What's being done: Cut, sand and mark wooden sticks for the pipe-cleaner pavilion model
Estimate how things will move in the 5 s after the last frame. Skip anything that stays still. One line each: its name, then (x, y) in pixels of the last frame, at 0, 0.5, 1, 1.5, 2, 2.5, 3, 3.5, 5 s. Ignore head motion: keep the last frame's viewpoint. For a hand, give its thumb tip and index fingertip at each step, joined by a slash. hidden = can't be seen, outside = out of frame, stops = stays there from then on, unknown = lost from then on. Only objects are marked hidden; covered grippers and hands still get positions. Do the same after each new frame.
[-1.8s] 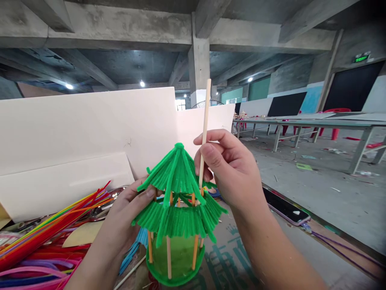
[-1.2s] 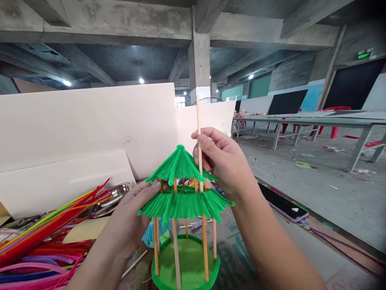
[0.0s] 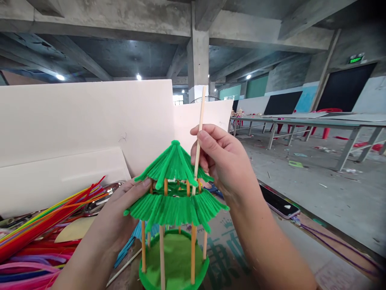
green pipe-cleaner pavilion model: (175, 214) (174, 214) (168, 202) (166, 202) (165, 201) (164, 199) (174, 212) (172, 209) (187, 216)
long wooden stick: (199, 139) (204, 135) (223, 121) (236, 118) (290, 112) (222, 121) (201, 138) (202, 134) (196, 147)
left hand: (155, 179)/(161, 178) (153, 181)/(157, 185) (146, 186)/(145, 191) (148, 194)/(139, 210) unknown
right hand: (196, 129)/(191, 135) (204, 125)/(196, 130) (212, 137)/(209, 135) (216, 149)/(218, 139) (234, 156)/(243, 140) (209, 137)/(209, 137) (198, 131)/(197, 139) (197, 131)/(196, 138) (193, 130)/(189, 139)

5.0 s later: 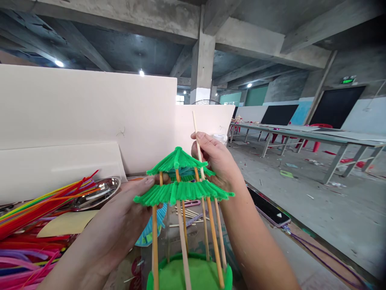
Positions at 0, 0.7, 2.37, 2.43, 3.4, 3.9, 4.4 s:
green pipe-cleaner pavilion model: (184, 219) (173, 218) outside outside outside (187, 265) (190, 271)
long wooden stick: (198, 148) (201, 143) (187, 192) (187, 192) (220, 218) hidden hidden
left hand: (160, 177)/(171, 171) (156, 178)/(162, 174) (155, 233)/(170, 225) (160, 253)/(171, 225) outside/(181, 256) outside/(183, 271) outside
right hand: (197, 131)/(191, 139) (201, 134)/(200, 141) (178, 200)/(176, 204) (179, 200)/(176, 204) (213, 216)/(214, 221) unknown

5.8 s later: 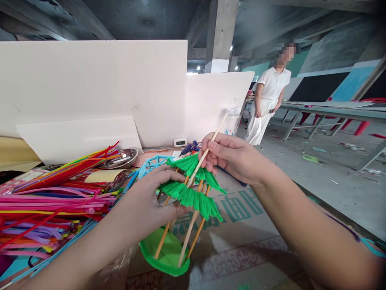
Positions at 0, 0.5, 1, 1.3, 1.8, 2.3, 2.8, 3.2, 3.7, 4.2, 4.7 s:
green pipe-cleaner pavilion model: (181, 209) (179, 216) (183, 206) (187, 199) (187, 197) (191, 183) (193, 183) (192, 189) (192, 194) (193, 197) hidden
long wooden stick: (207, 151) (197, 158) (197, 158) (199, 157) (203, 153) (256, 133) (302, 163) (252, 128) (213, 129) (220, 141) (245, 118)
left hand: (192, 203)/(189, 186) (191, 197)/(189, 186) (191, 203)/(190, 187) (188, 207)/(189, 193) (182, 207)/(191, 184) (173, 201)/(190, 184) (180, 202)/(191, 189) (185, 198)/(189, 183) (184, 193)/(179, 179) (185, 202)/(182, 187) unknown
right hand: (204, 144)/(206, 152) (196, 149)/(197, 154) (195, 151)/(198, 155) (198, 151)/(200, 155) (202, 147)/(204, 153) (233, 146)/(223, 156) (252, 182)/(241, 186) (233, 137)/(227, 153) (209, 122)/(212, 138) (215, 147)/(214, 153) (237, 119)/(234, 131)

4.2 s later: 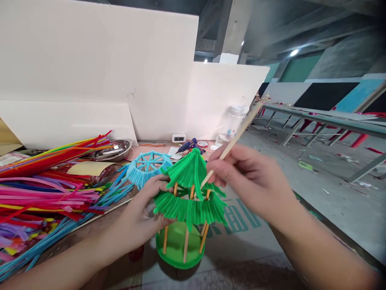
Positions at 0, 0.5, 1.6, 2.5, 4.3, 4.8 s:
green pipe-cleaner pavilion model: (187, 208) hidden (140, 137) stops
long wooden stick: (230, 146) (268, 118) (225, 139) (191, 175) (183, 215) (178, 216)
right hand: (222, 153)/(220, 161) (256, 119)/(249, 134) (213, 143)/(211, 154) (186, 177)/(185, 183) (188, 213)/(186, 219) (163, 217)/(158, 199)

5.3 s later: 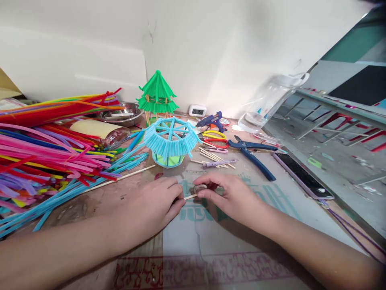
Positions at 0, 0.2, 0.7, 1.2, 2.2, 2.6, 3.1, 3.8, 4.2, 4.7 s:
long wooden stick: (196, 195) (194, 198) (193, 199) (191, 201) (197, 198) (191, 197) (194, 195) (194, 195) (195, 194) (203, 193)
small round abrasive disc: (200, 188) (194, 192) (196, 197) (196, 201) hidden hidden (194, 192) (197, 193) (194, 189) (207, 143)
right hand: (199, 192)/(192, 187) (196, 192)/(194, 193) (198, 196)/(191, 200) (197, 198)/(193, 200) (196, 199)/(192, 204) (200, 200)/(195, 202) (199, 193)/(195, 195) (198, 193)/(194, 195) (202, 186)/(195, 185) (207, 142)/(212, 142)

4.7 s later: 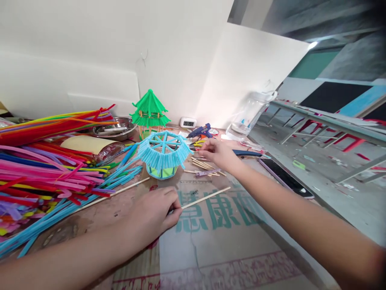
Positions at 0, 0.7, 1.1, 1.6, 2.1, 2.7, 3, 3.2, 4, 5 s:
long wooden stick: (197, 201) (213, 188) (221, 180) (203, 181) (203, 188) (206, 194) (204, 192) (201, 192) (193, 191) (188, 191)
small round abrasive disc: (198, 152) hidden hidden hidden hidden hidden hidden (207, 166) (193, 187) hidden
left hand: (177, 208)/(175, 213) (184, 203)/(184, 205) (186, 220)/(189, 211) (183, 223)/(193, 214) (180, 211)/(187, 204) (179, 196)/(178, 198) stops
right hand: (198, 152)/(203, 152) (218, 172)/(214, 184) (242, 191)/(210, 179) (211, 185)/(205, 183) (209, 189)/(203, 188) (184, 156)/(183, 150) (196, 149)/(194, 154) (208, 164)/(203, 167) (192, 189)/(188, 188) (192, 189)/(188, 191)

